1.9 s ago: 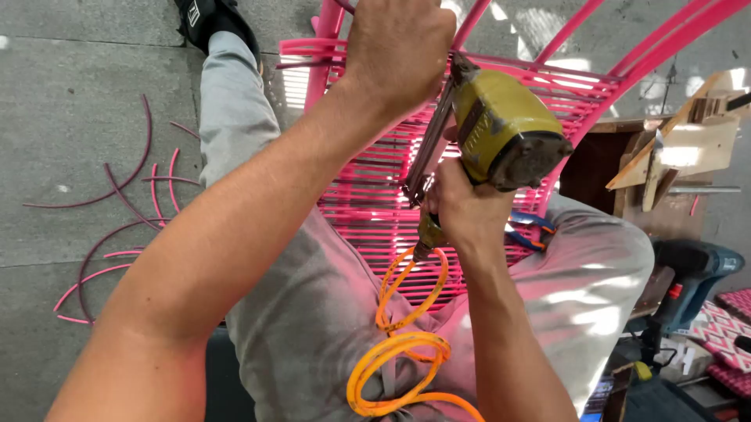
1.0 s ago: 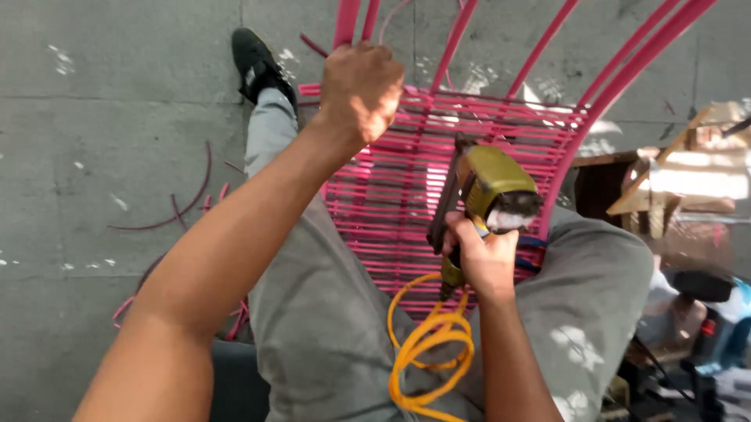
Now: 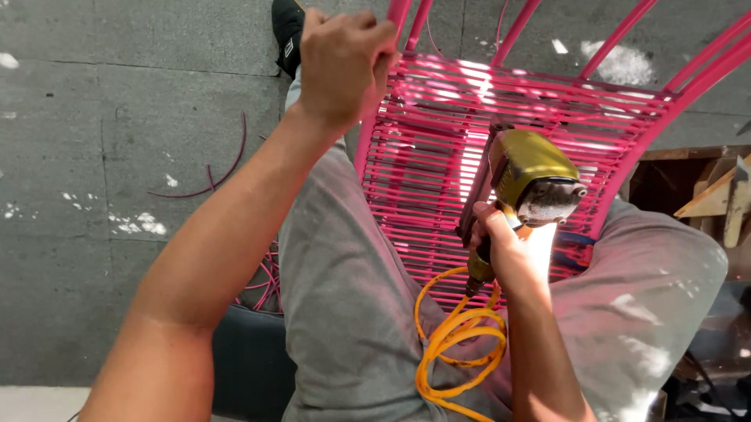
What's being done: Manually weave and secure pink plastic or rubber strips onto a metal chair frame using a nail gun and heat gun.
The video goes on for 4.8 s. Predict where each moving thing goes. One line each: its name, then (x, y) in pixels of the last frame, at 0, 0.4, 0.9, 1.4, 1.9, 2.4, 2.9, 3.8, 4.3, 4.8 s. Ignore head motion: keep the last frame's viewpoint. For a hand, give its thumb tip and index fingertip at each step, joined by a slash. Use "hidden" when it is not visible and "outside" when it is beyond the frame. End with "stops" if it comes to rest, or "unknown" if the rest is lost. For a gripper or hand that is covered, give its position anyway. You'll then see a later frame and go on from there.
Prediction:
yellow-green pneumatic nail gun: (520, 188) (500, 178) (478, 148) (456, 113) (451, 113) (451, 113) (443, 103) (462, 251) (496, 288) (496, 288)
pink metal chair frame with woven strips: (493, 135) (501, 125) (506, 116) (495, 110) (495, 108) (495, 109) (511, 109) (556, 175) stops
left hand: (391, 49)/(382, 52) (408, 46)/(388, 47) (408, 44)/(388, 40) (396, 36)/(391, 41) (399, 40)/(389, 39) (394, 42)/(392, 37) (401, 27)/(387, 21) (376, 145)/(369, 143) (402, 216)/(404, 206) (243, 289)/(238, 286)
right hand: (479, 206)/(493, 201) (460, 201)/(467, 211) (439, 177)/(445, 183) (422, 149)/(425, 112) (415, 150)/(423, 112) (410, 151)/(417, 116) (407, 130)/(416, 132) (444, 288)/(440, 225) (553, 135)/(560, 113) (436, 108)/(446, 90)

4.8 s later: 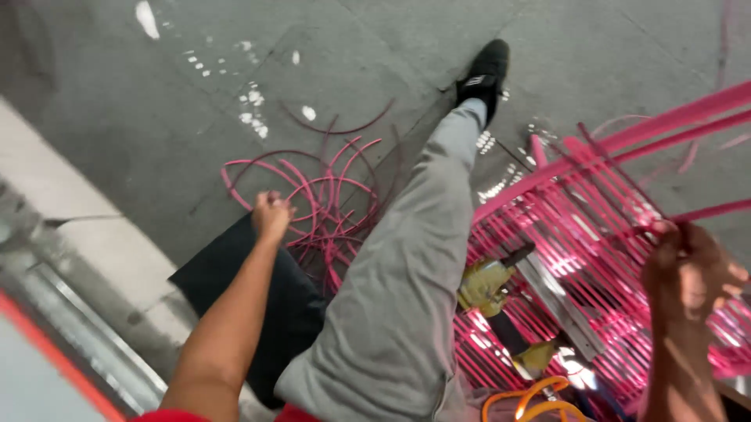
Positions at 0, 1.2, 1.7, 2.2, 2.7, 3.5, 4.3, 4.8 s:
pink plastic strip: hidden hidden (497, 264) (636, 385) (655, 361) (597, 357) (569, 327) (595, 289)
left hand: (278, 201)/(277, 196) (332, 148)/(332, 142) (640, 388)/(675, 378) outside outside/(736, 415) (713, 413)/(709, 417) (707, 385)/(704, 380) (690, 359)/(697, 354)
right hand: (554, 137)/(566, 132) (677, 413)/(683, 405) (638, 380)/(637, 345) outside (713, 418)/(703, 395) (714, 410)/(696, 387) (681, 389)/(695, 378) (697, 385)/(695, 378)

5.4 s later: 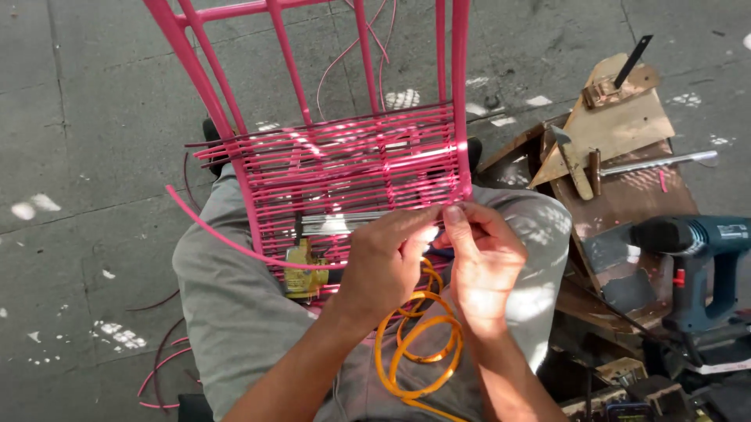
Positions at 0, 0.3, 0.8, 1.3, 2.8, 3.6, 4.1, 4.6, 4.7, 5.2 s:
pink plastic strip: (276, 263) (221, 269) (221, 276) (274, 257) (337, 210) (382, 224) stops
wooden-handled knife: (573, 165) (573, 165) (573, 165) (573, 165) (542, 170) (549, 200) (537, 196) stops
left hand: (424, 226)/(434, 208) (393, 214)/(395, 198) (385, 196)/(387, 183) (412, 144)/(416, 143) (471, 145)/(471, 148) (499, 184)/(487, 176) stops
right hand: (455, 212)/(458, 204) (461, 192)/(462, 185) (424, 182)/(426, 169) (433, 145)/(425, 141) (534, 195)/(545, 181) (544, 228)/(546, 203) (540, 232)/(541, 207) (538, 223)/(534, 203) (539, 221)/(538, 198) (535, 220)/(532, 197)

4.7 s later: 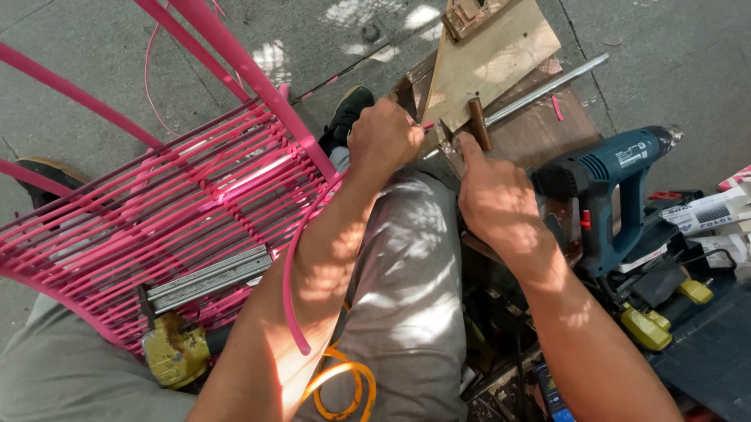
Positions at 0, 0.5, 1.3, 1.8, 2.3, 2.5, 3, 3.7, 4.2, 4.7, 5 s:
pink plastic strip: (299, 229) (302, 230) (304, 231) (310, 232) (322, 218) (266, 258) (168, 258) (169, 260) (163, 259) (136, 254) (145, 246)
wooden-handled knife: (448, 145) (447, 147) (441, 141) (442, 135) (446, 134) (447, 138) (455, 81) (407, 96) (433, 110) stops
left hand: (415, 131)/(407, 122) (417, 132)/(410, 122) (420, 136)/(414, 128) (430, 127)/(419, 121) (436, 128)/(424, 122) (389, 124)/(381, 122) (262, 96)/(260, 96) (268, 94)/(259, 99) (266, 98)/(253, 97) (259, 98)/(252, 107) (259, 101)/(252, 109)
right hand: (471, 168)/(465, 137) (467, 168)/(457, 138) (466, 170)/(451, 135) (471, 166)/(455, 129) (469, 157)/(459, 130) (472, 152)/(462, 133) (476, 108)/(485, 91) (417, 104)/(427, 89) (266, 80)/(281, 63) (269, 76)/(284, 60) (273, 169)/(281, 153)

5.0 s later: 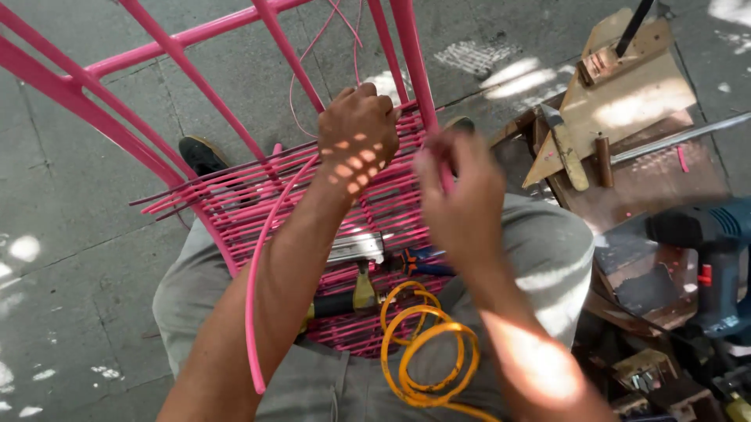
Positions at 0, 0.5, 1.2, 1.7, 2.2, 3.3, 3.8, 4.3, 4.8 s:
yellow-green pneumatic nail gun: (344, 284) (344, 284) (344, 284) (344, 284) (344, 284) (429, 256) (442, 139) stops
pink plastic strip: (270, 217) (273, 217) (248, 249) (261, 237) (253, 224) (285, 180) (297, 184) (302, 187) (310, 186)
left hand: (399, 111)/(388, 117) (406, 111)/(398, 115) (398, 131)/(392, 135) (393, 105)/(387, 112) (395, 112)/(391, 116) (394, 99)/(393, 99) (405, 99)/(394, 90) (403, 100)/(397, 88) (405, 94)/(397, 90)
right hand: (410, 171)/(419, 159) (342, 306)/(330, 277) (413, 124)/(409, 118) (431, 119)/(430, 113) (336, 286)/(335, 278) (464, 280)/(461, 248) (444, 164)/(454, 164) (446, 167)/(445, 149) (444, 164)/(448, 152)

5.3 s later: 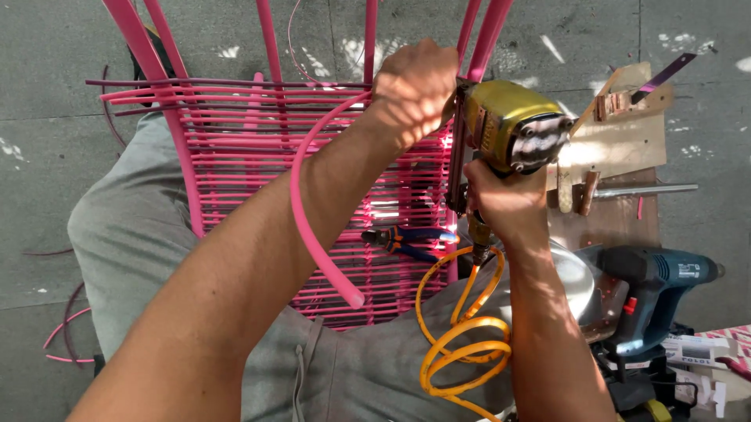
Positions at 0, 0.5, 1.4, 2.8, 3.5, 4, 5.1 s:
yellow-green pneumatic nail gun: (505, 138) (504, 138) (515, 189) (392, 250) (523, 141) (516, 139) (518, 137)
pink plastic strip: (305, 141) (310, 139) (296, 129) (272, 110) (271, 138) (267, 147) (266, 139)
left hand: (458, 58)/(448, 93) (452, 88)/(447, 67) (432, 84)/(428, 77) (393, 65)/(387, 93) (400, 83)/(395, 86) (389, 79)/(385, 85) (395, 58)/(389, 76)
right hand: (471, 166)/(471, 152) (469, 162)/(475, 146) (474, 208)/(491, 185) (401, 282)/(387, 218) (485, 167)/(486, 143) (479, 167)/(481, 142) (482, 161)/(482, 140)

